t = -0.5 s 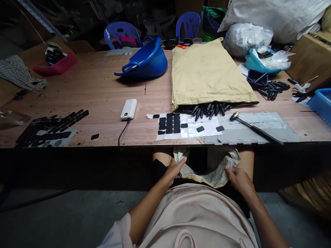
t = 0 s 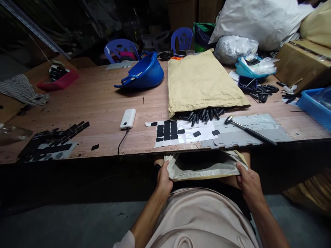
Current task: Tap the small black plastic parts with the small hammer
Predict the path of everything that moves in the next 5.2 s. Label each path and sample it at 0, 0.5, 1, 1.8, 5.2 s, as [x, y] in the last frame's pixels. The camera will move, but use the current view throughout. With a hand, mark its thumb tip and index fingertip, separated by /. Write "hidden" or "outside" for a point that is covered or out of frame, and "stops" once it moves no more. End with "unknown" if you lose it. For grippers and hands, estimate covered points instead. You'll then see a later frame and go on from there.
open yellow sack with white lining: [205, 167] [203, 170] [202, 174] [202, 173] [206, 170]
left hand: [169, 159]/[171, 158] [173, 163]/[170, 164] [193, 164]/[189, 157] [141, 136]/[142, 129] [180, 163]/[181, 171]

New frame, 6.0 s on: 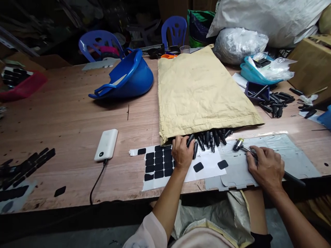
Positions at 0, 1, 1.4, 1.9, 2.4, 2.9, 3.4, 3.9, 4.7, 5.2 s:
small hammer with black handle: [268, 163] [266, 162] [266, 161] [267, 159] [248, 192] [234, 196] [244, 191] [266, 160] stops
small black plastic part: [190, 140] [189, 141] [193, 150] [205, 167] [205, 167] [205, 166] [207, 166] [208, 170] hidden hidden
small black plastic part: hidden hidden hidden [194, 147] [194, 147] [194, 147] [194, 147] [194, 147] [194, 145] [207, 167]
left hand: [191, 139]/[189, 138] [190, 142]/[189, 142] [197, 151]/[195, 149] [207, 172]/[205, 165] [207, 170]/[205, 166] [207, 169]/[207, 166] [208, 170]/[207, 167] [210, 177]/[208, 171] [195, 147]/[193, 148] [205, 169]/[204, 166]
right hand: [248, 152]/[251, 147] [247, 154]/[249, 146] [248, 152]/[249, 146] [254, 152]/[257, 151] [243, 187]/[238, 174] [230, 196]/[218, 178] [238, 190]/[231, 172] [255, 150]/[254, 145] stops

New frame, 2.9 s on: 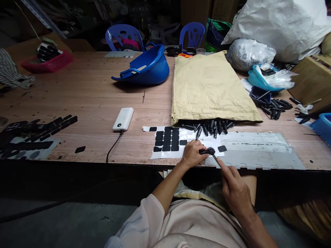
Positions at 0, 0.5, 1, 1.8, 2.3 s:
small hammer with black handle: [229, 176] [237, 171] [260, 154] stops
small black plastic part: [199, 133] [199, 133] [199, 133] [199, 133] [207, 151]
left hand: [207, 154]/[207, 152] [208, 155]/[207, 152] [209, 160]/[208, 155] [199, 135]/[197, 135] [206, 153]/[205, 150]
right hand: [225, 173]/[217, 158] [233, 168]/[229, 154] [252, 144]/[251, 140] stops

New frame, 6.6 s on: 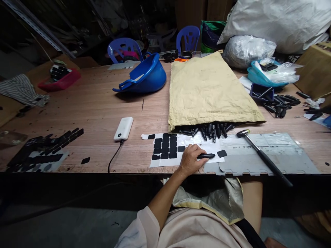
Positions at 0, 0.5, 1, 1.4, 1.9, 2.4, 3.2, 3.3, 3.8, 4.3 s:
small hammer with black handle: [265, 158] [265, 158] [265, 158] [266, 157] [240, 188] [228, 185] [269, 161] [267, 159] [265, 158] [264, 157]
left hand: [208, 158]/[207, 154] [207, 158]/[206, 153] [207, 158]/[207, 154] [208, 158]/[206, 154] [208, 159]/[208, 155] [209, 157]/[209, 154] [210, 159]/[209, 154] [210, 160]/[209, 155] [214, 188]/[215, 179] [187, 135]/[190, 132]

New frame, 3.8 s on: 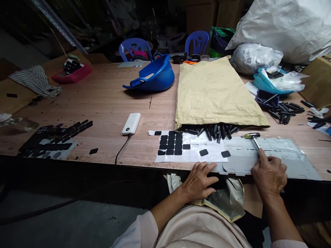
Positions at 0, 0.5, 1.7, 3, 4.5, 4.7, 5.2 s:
small hammer with black handle: [266, 161] [265, 160] [261, 184] [280, 165] [278, 161] [279, 161] [245, 179]
small black plastic part: [191, 132] [192, 132] [216, 157] [216, 158] hidden hidden hidden
small black plastic part: hidden hidden hidden hidden [206, 151] [212, 156] [213, 156]
left hand: [215, 187]/[216, 179] [191, 135]/[194, 132] [218, 161]/[216, 157] [217, 162]/[215, 158] [206, 154]/[205, 151] [213, 160]/[212, 156] [214, 160]/[213, 155]
right hand: [259, 160]/[259, 149] [257, 160]/[260, 149] [252, 177]/[252, 163] [268, 153]/[268, 150] [265, 151]/[266, 147] [266, 150]/[266, 146] [237, 170]/[231, 158]

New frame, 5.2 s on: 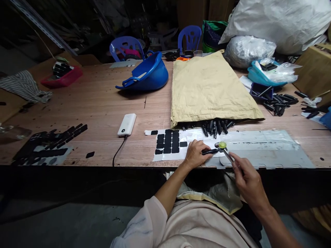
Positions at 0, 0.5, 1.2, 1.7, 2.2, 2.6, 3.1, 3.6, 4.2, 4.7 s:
small hammer with black handle: [241, 172] [239, 173] [270, 155] [269, 154] [267, 154] [268, 154] [268, 155] [233, 174] [236, 175] [270, 156]
small black plastic part: hidden hidden hidden hidden [203, 127] [201, 143] [209, 152] stops
left hand: [211, 156]/[210, 151] [212, 156]/[211, 152] [212, 156]/[210, 152] [211, 192]/[212, 181] [204, 129]/[202, 131] [198, 145]/[199, 143] [210, 156]/[209, 152] stops
right hand: [233, 163]/[228, 152] [233, 169]/[226, 155] [259, 145]/[257, 139] [257, 144]/[257, 139] [257, 144]/[256, 138] [257, 143]/[256, 139] [257, 143]/[256, 140] [228, 168]/[221, 155] [231, 168]/[223, 155] [257, 144]/[254, 138]

